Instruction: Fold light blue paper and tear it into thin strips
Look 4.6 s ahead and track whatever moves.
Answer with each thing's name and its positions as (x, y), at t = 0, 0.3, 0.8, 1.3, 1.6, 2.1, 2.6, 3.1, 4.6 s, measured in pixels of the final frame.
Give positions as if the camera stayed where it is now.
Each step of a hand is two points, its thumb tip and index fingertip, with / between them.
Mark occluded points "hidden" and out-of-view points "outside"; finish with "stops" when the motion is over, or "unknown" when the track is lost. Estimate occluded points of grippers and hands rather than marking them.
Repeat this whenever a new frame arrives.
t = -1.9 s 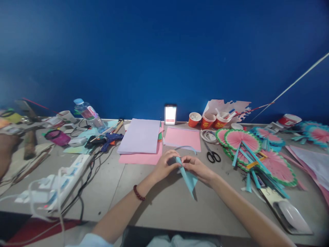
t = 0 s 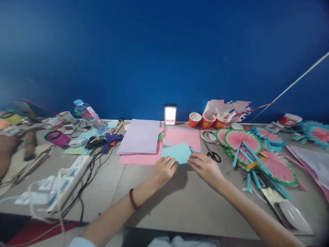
left hand: (175, 165)/(176, 165) (174, 170)/(172, 172) (175, 164)/(175, 166) (173, 163)/(175, 166) (173, 164)/(175, 166) (173, 165)/(177, 166) (180, 170)/(182, 170) (180, 171)/(181, 172) (184, 173)/(186, 171)
right hand: (191, 163)/(188, 163) (189, 169)/(185, 170) (189, 165)/(188, 167) (190, 166)/(188, 168) (190, 166)/(188, 168) (190, 167)/(189, 169) (191, 168)/(188, 169) (190, 168)/(188, 169) (191, 167)/(188, 166)

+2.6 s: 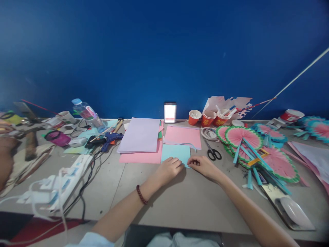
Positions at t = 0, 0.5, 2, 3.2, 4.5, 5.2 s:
right hand: (191, 165)/(189, 167) (190, 165)/(189, 167) (191, 164)/(188, 163) (192, 162)/(189, 162) (191, 163)/(188, 163) (200, 168)/(189, 165)

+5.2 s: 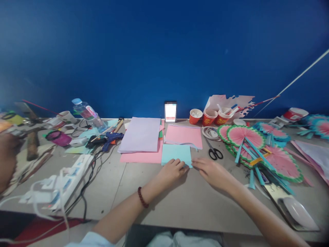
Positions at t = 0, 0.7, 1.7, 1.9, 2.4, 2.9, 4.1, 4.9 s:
left hand: (183, 172)/(187, 168) (183, 171)/(185, 169) (176, 168)/(180, 166) (176, 164)/(178, 164) (174, 162)/(174, 164) (173, 161)/(173, 164) (178, 166)/(177, 168) (175, 166)/(177, 168)
right hand: (201, 168)/(190, 165) (200, 175)/(190, 169) (199, 175)/(189, 169) (198, 175)/(188, 169) (199, 175)/(187, 169) (195, 176)/(185, 168) (190, 175)/(185, 168) (190, 178)/(184, 170)

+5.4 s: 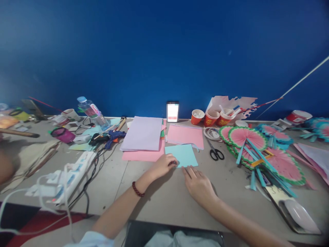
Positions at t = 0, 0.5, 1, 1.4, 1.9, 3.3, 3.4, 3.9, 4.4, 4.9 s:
light blue paper sheet: (181, 156) (182, 156) (183, 156) (182, 155) (180, 155) (186, 161) (185, 161) (181, 149) (178, 152) (179, 152)
left hand: (177, 164)/(178, 166) (178, 166)/(178, 159) (175, 169)/(178, 155) (176, 173)/(178, 161) (175, 167)/(174, 169) (175, 159)/(179, 157) (174, 158)/(178, 156) (172, 154)/(176, 153) (176, 163)/(178, 164) (176, 161)/(178, 162)
right hand: (189, 177)/(183, 168) (189, 176)/(182, 169) (188, 176)/(180, 168) (188, 176)/(180, 168) (190, 168)/(185, 165) (201, 162)/(196, 154) (201, 159)/(196, 150) (199, 154)/(192, 150) (191, 163)/(187, 161) (191, 161)/(188, 163)

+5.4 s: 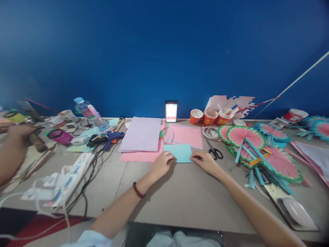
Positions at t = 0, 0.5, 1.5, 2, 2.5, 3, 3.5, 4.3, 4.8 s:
left hand: (174, 159)/(177, 162) (174, 158)/(178, 159) (178, 163)/(182, 160) (179, 163)/(183, 162) (178, 164)/(182, 163) (188, 176)/(187, 162) stops

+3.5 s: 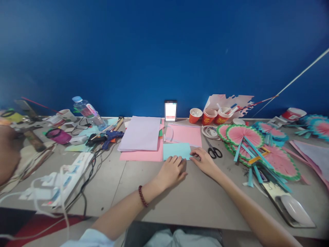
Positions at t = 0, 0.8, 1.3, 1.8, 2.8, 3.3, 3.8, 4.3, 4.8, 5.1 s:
left hand: (186, 174)/(186, 161) (186, 173)/(187, 161) (186, 173)/(187, 160) (182, 171)/(181, 165) (175, 167)/(177, 166) (178, 172)/(179, 162) (179, 173)/(177, 161) (175, 173)/(170, 165) (167, 163)/(169, 161) (167, 161)/(170, 161)
right hand: (192, 157)/(191, 156) (193, 157)/(191, 158) (194, 161)/(187, 158) (193, 168)/(187, 161) (190, 167)/(185, 161) (187, 170)/(181, 160) (187, 171)/(180, 160) (187, 170)/(181, 160) (188, 166)/(184, 160) (187, 163)/(183, 158)

